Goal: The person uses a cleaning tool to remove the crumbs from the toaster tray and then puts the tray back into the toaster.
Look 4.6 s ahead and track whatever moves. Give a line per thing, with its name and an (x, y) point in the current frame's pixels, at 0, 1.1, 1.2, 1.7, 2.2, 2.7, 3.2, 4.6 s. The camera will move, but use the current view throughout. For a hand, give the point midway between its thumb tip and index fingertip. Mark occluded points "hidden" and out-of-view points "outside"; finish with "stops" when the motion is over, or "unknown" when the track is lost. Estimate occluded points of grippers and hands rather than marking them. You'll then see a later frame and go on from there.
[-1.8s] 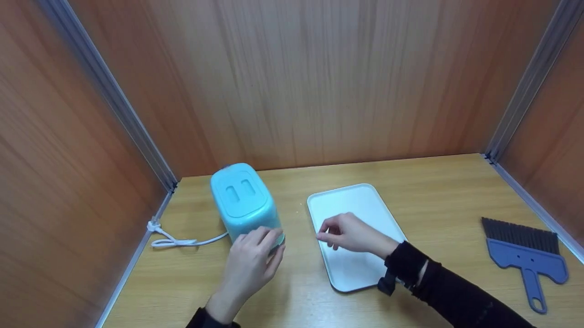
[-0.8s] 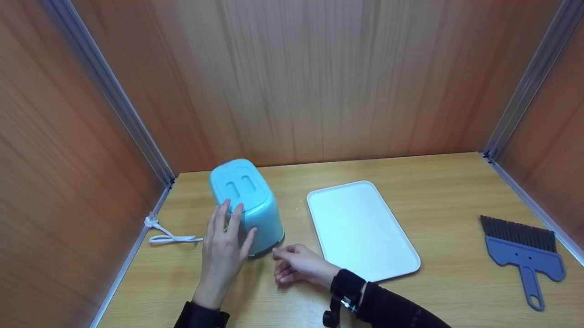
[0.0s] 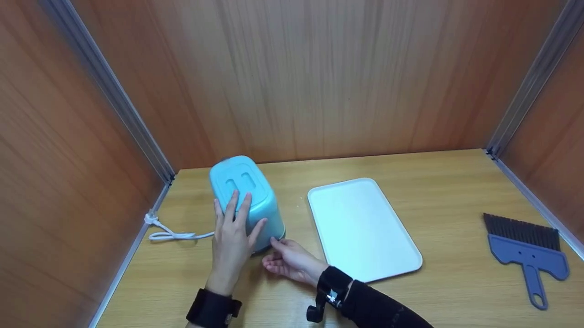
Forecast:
right hand: (265, 241) (264, 242) (264, 242) (265, 242) (263, 243) (264, 252) stops

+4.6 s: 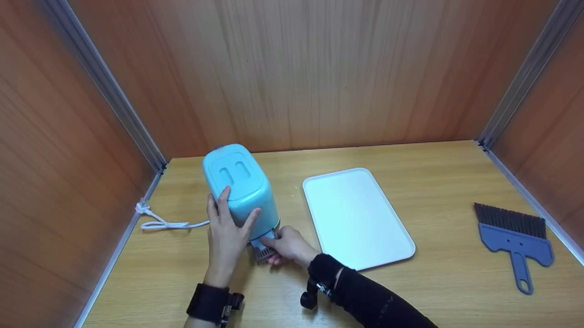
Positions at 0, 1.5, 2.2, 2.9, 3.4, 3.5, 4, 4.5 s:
metal toaster crumb tray with grey handle: (264, 248) (266, 251) (267, 253) (270, 257) (272, 259) (272, 259) (274, 262) (276, 265)
right hand: (259, 245) (263, 255) (265, 259) (269, 264) (271, 268) (271, 269) (276, 274) (280, 280)

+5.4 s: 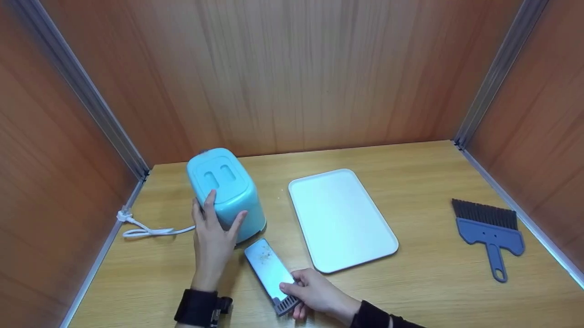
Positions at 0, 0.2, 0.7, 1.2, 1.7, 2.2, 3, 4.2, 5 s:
metal toaster crumb tray with grey handle: (271, 274) (272, 275) (276, 266) (285, 248) (300, 225) (312, 210) (317, 204) (316, 205) (322, 208)
left hand: (224, 202) (224, 202) (224, 202) (229, 197) (267, 199) (286, 211) (305, 218) (308, 220) (311, 222)
right hand: (277, 291) (279, 291) (281, 284) (289, 266) (299, 241) (306, 225) (310, 216) (314, 214) (327, 224)

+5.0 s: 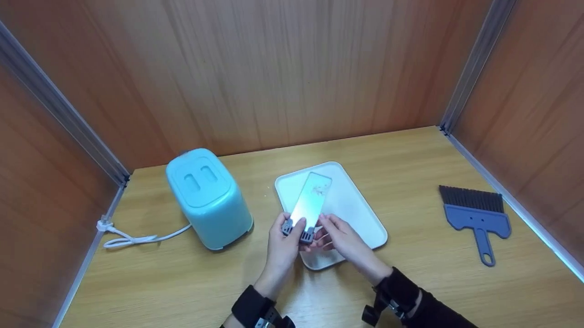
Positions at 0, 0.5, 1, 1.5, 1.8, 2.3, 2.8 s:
right hand: (314, 221) (373, 199) (439, 209) (473, 223) (472, 236) (479, 241) (483, 235)

